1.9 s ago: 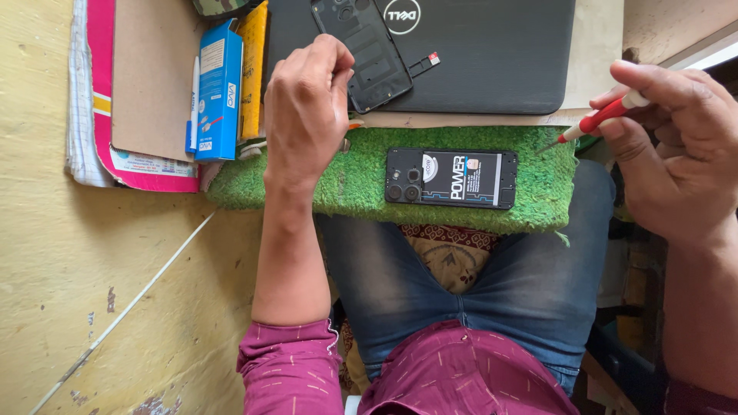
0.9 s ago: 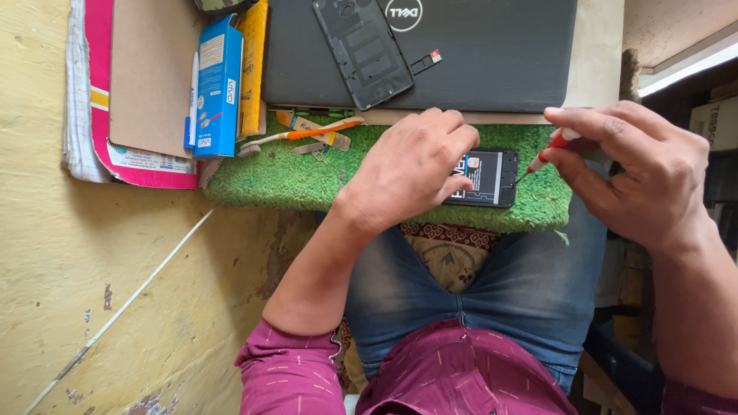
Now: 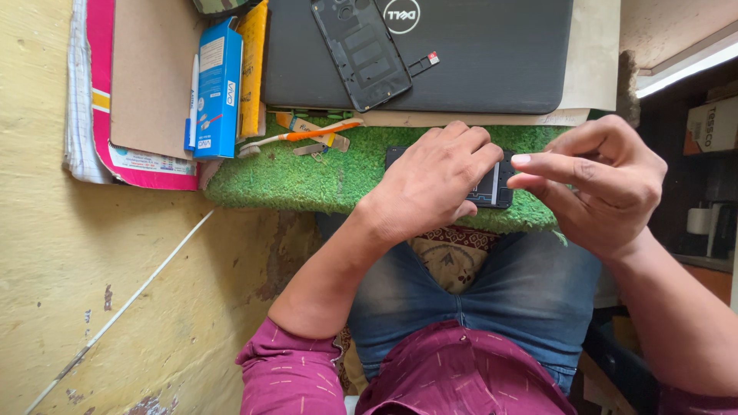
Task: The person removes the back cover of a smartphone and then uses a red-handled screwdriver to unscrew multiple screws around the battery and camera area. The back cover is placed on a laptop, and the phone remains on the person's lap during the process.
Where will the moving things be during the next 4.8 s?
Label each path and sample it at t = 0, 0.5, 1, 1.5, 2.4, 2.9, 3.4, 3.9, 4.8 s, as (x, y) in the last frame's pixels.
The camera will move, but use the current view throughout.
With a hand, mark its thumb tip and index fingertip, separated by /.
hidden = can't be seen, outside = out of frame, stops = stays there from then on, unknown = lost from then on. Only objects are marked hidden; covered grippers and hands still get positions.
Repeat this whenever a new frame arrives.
red and white screwdriver: (521, 174) (521, 178) (531, 181) (530, 173) (527, 175) (546, 163) (570, 157) (579, 156) (582, 154)
left hand: (469, 211)/(492, 163) (492, 205)/(508, 161) (520, 189)/(536, 177) (526, 189)/(543, 164) (531, 185)/(526, 157) (506, 192)/(507, 179) (504, 180)/(505, 180) (506, 181)/(506, 176) (394, 83)/(389, 80)
right hand: (503, 179)/(519, 149) (503, 182)/(519, 160) (530, 176)/(523, 161) (529, 169)/(526, 147) (531, 171)/(518, 151) (543, 158)/(542, 134) (564, 151)/(572, 127) (574, 152)/(582, 129) (575, 149)/(586, 125)

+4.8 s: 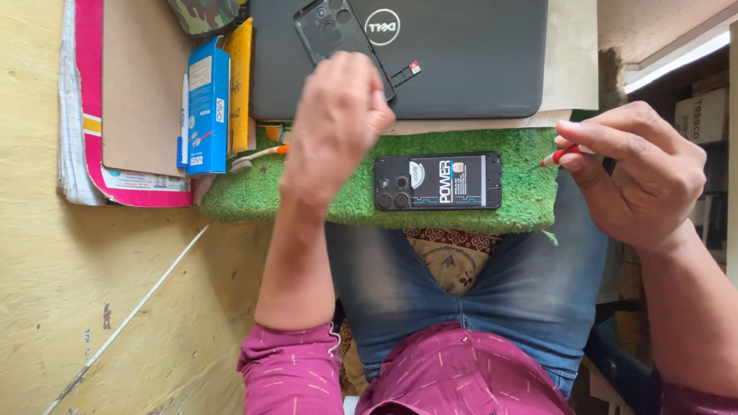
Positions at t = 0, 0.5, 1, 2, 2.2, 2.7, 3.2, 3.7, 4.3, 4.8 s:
red and white screwdriver: (564, 154) (564, 151) (561, 155) (523, 191) (512, 194) (518, 189) stops
left hand: (379, 93)/(374, 90) (352, 90)/(343, 90) (360, 85)/(342, 87) (441, 213)/(448, 159) (440, 212)/(453, 156) (440, 212)/(455, 147) (443, 210)/(454, 144) (487, 192)/(500, 173) (501, 197)/(505, 180) (502, 203)/(505, 180)
right hand: (558, 150)/(566, 127) (556, 152)/(565, 126) (560, 147)/(566, 117) (504, 198)/(518, 166) (520, 197)/(507, 180) (512, 196)/(513, 170) (530, 194)/(521, 172) (545, 190)/(527, 175) (506, 202)/(510, 169) (516, 200)/(516, 166)

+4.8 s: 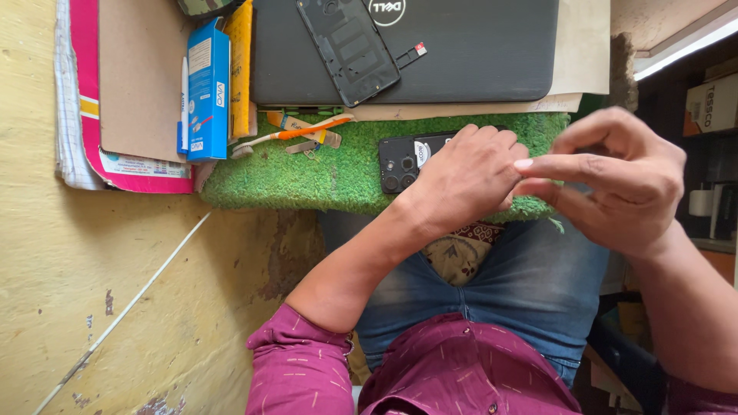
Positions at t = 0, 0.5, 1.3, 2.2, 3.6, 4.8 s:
red and white screwdriver: (527, 176) (534, 169) (596, 140) (538, 167) (467, 107) (466, 119)
black smartphone with exposed battery: (443, 163) (443, 163) (446, 160) (446, 160) (450, 161) (470, 166)
left hand: (508, 191)/(511, 167) (506, 187)/(512, 165) (444, 124)/(444, 120) (355, 78)/(343, 80) (419, 198)/(395, 129) (437, 201)/(422, 130)
right hand: (523, 187)/(524, 151) (527, 171)/(533, 140) (606, 138)/(631, 112) (527, 176)/(543, 145) (475, 102)/(480, 80) (450, 145)/(454, 103)

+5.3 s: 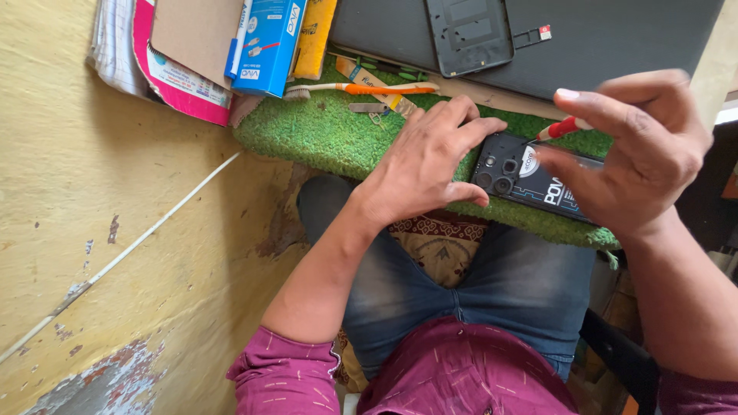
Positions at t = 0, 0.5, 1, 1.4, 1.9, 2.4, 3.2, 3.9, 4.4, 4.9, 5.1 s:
red and white screwdriver: (559, 129) (565, 121) (557, 123) (557, 124) (567, 122) (604, 124) (634, 131) (600, 144) (582, 148) stops
left hand: (482, 206)/(500, 123) (499, 153)/(495, 136) (514, 153)/(510, 143) (507, 148)/(507, 135) (510, 147)/(508, 137) (513, 137)/(514, 137) (507, 136)/(507, 129) (509, 135)/(507, 132) (494, 94)/(486, 90) (448, 39)/(447, 34) (446, 30)/(449, 22)
right hand: (535, 138)/(564, 96) (542, 130)/(574, 89) (550, 123)/(570, 90) (552, 122)/(575, 86) (572, 113)/(587, 88) (616, 119)/(633, 95) (652, 120)/(666, 104) (627, 124)/(627, 96) (601, 130)/(602, 102) (599, 133)/(599, 105) (605, 129)/(608, 102)

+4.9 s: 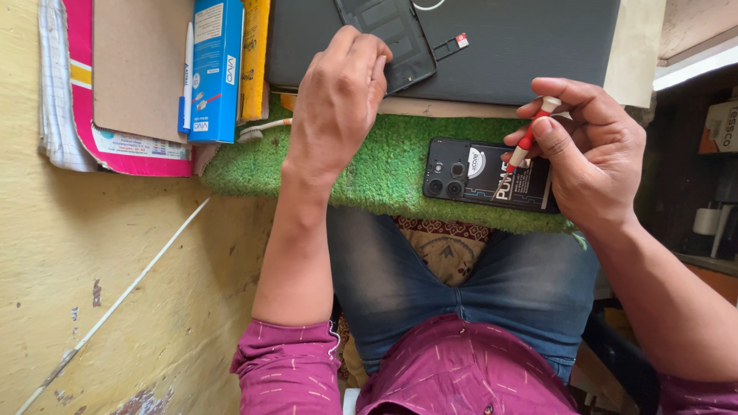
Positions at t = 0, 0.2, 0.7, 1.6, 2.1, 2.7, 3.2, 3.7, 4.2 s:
red and white screwdriver: (526, 141) (529, 138) (524, 128) (497, 139) (491, 142) (499, 137) (508, 139) (503, 133) (503, 135)
left hand: (383, 57)/(382, 54) (378, 51)/(378, 44) (447, 198)/(446, 138) (445, 200)/(443, 129) (451, 200)/(452, 127) (458, 200)/(456, 128) (459, 200)/(457, 128) (473, 177)/(462, 148) (475, 157)/(473, 144)
right hand: (542, 120)/(538, 94) (546, 116)/(545, 90) (528, 120)/(546, 89) (476, 138)/(506, 111) (487, 137)/(487, 107) (492, 146)/(496, 111) (489, 146)/(497, 107) (488, 136)/(499, 95) (505, 138)/(513, 95)

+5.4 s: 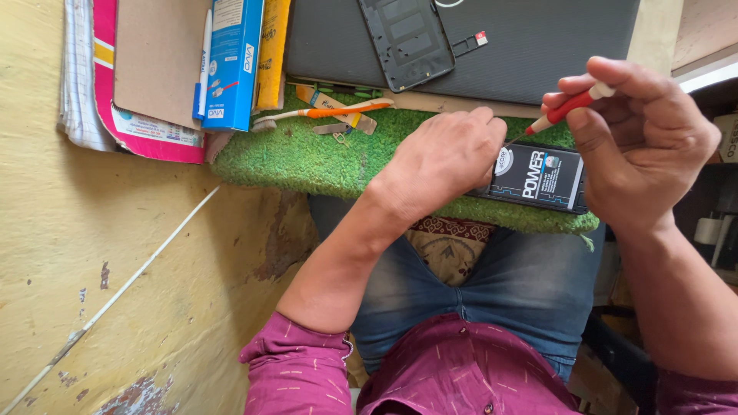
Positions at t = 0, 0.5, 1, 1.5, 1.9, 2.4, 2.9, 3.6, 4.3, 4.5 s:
red and white screwdriver: (565, 110) (539, 138) (529, 145) (503, 173) (516, 163) (514, 163) (519, 159) (516, 159) (520, 162) (521, 155)
left hand: (487, 150)/(487, 142) (410, 64)/(404, 67) (400, 58)/(396, 60) (402, 51)/(399, 45) (472, 165)/(464, 159) (474, 166)/(464, 155) (467, 165)/(456, 151) (492, 151)/(468, 128) (491, 178)/(485, 162) (498, 179)/(493, 161)
right hand: (576, 106)/(595, 74) (547, 137)/(551, 101) (530, 147)/(538, 109) (511, 176)/(508, 157) (512, 162)/(519, 129) (514, 162)/(512, 136) (530, 154)/(521, 129) (517, 155)/(518, 123) (507, 164)/(515, 128) (514, 162)/(524, 127)

